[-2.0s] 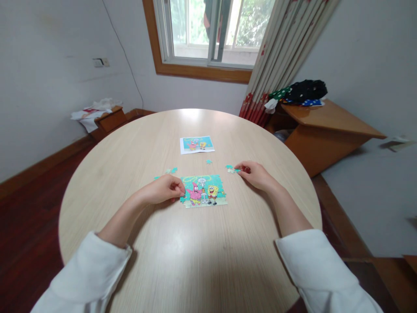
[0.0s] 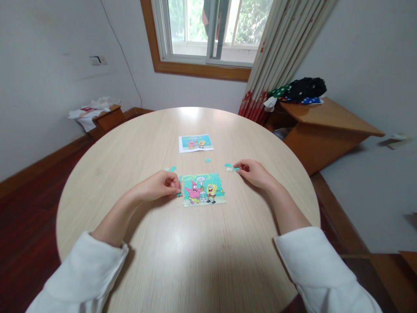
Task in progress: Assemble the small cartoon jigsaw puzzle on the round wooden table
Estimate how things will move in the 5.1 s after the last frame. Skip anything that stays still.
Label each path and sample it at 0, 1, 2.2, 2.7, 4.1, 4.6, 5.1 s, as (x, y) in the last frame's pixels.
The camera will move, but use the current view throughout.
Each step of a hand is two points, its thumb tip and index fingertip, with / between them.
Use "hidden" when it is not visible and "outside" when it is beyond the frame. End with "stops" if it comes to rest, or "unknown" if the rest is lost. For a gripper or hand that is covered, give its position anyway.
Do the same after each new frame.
teal jigsaw piece with dark pattern: (179, 194) (155, 167) hidden hidden hidden hidden hidden
left hand: (182, 193)/(176, 192) (157, 163)/(153, 166) (172, 171)/(175, 171) (170, 173)/(173, 174) (171, 173)/(174, 172) (171, 171)/(174, 171) (172, 170)/(173, 168)

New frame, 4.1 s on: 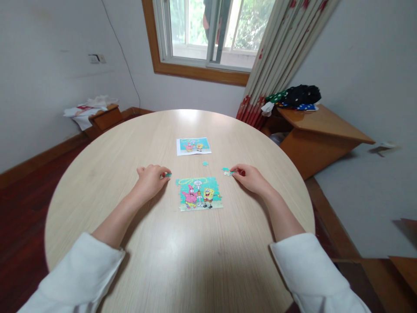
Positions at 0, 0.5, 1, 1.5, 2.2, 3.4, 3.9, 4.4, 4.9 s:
left hand: (168, 176)/(171, 176) (167, 175)/(171, 174) (169, 173)/(170, 172) (171, 177)/(169, 175) (169, 174)/(168, 175) (161, 172)/(165, 173) (182, 192)/(189, 192) (182, 191)/(190, 191) (186, 189)/(190, 199)
right hand: (233, 173)/(230, 173) (233, 174)/(230, 173) (233, 173)/(230, 173) (233, 173)/(230, 173) (207, 186)/(203, 171) (238, 168)/(228, 167) (238, 169)/(229, 169) stops

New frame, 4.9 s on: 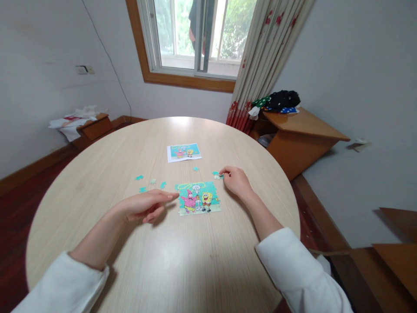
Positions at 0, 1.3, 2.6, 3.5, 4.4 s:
left hand: (176, 196)/(181, 205) (145, 172)/(158, 168) (142, 174)/(141, 169) (143, 174)/(139, 170) (139, 172)/(134, 171)

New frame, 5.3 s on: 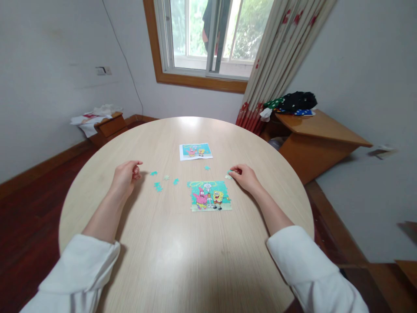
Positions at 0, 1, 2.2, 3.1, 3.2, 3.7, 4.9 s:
left hand: (140, 162)/(140, 163) (143, 164)/(143, 165) (144, 163)/(144, 164) (155, 169)/(154, 173) (163, 175)/(165, 177) (171, 198)/(180, 196) (160, 184)/(160, 185)

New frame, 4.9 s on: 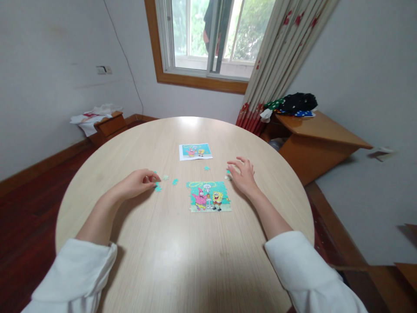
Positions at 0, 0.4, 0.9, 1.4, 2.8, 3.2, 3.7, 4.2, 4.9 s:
teal patterned jigsaw piece: (158, 183) (157, 185) (157, 185) (161, 179) (160, 186) (159, 192) (161, 196) (172, 200) (172, 198)
teal patterned jigsaw piece: (158, 190) (158, 190) (158, 190) (158, 190) (158, 190) (158, 190) (162, 199) (173, 203) (172, 201)
left hand: (159, 183)/(160, 184) (156, 186)/(159, 186) (160, 188)/(158, 188) (166, 182)/(161, 181) (164, 185)/(159, 185) (161, 191)/(158, 195) (164, 196)/(158, 197) (175, 195)/(168, 197) (169, 200)/(171, 199)
right hand: (229, 165)/(227, 164) (227, 167)/(225, 164) (228, 167)/(224, 165) (228, 167)/(224, 164) (227, 167)/(223, 165) (227, 168)/(223, 166) (227, 168)/(223, 166) (225, 168)/(220, 168) (173, 206)/(176, 200)

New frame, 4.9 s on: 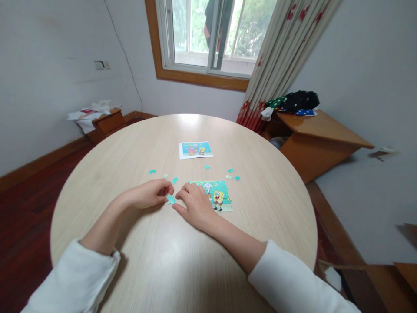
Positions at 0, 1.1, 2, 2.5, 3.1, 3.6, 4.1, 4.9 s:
teal patterned jigsaw piece: (171, 198) (185, 189) (190, 186) stops
teal patterned jigsaw piece: (171, 203) (195, 186) (197, 183) (196, 183) (197, 183) (195, 185) hidden hidden
left hand: (168, 200)/(170, 199) (185, 188)/(182, 188) (188, 187)/(188, 189) (187, 188)/(188, 191) (187, 190)/(186, 188) (187, 191)/(185, 191) (186, 190)/(189, 191) unknown
right hand: (172, 206)/(175, 200) (194, 183)/(195, 184) (197, 181)/(195, 180) (197, 181)/(195, 180) (198, 181)/(195, 180) (196, 184)/(193, 185) stops

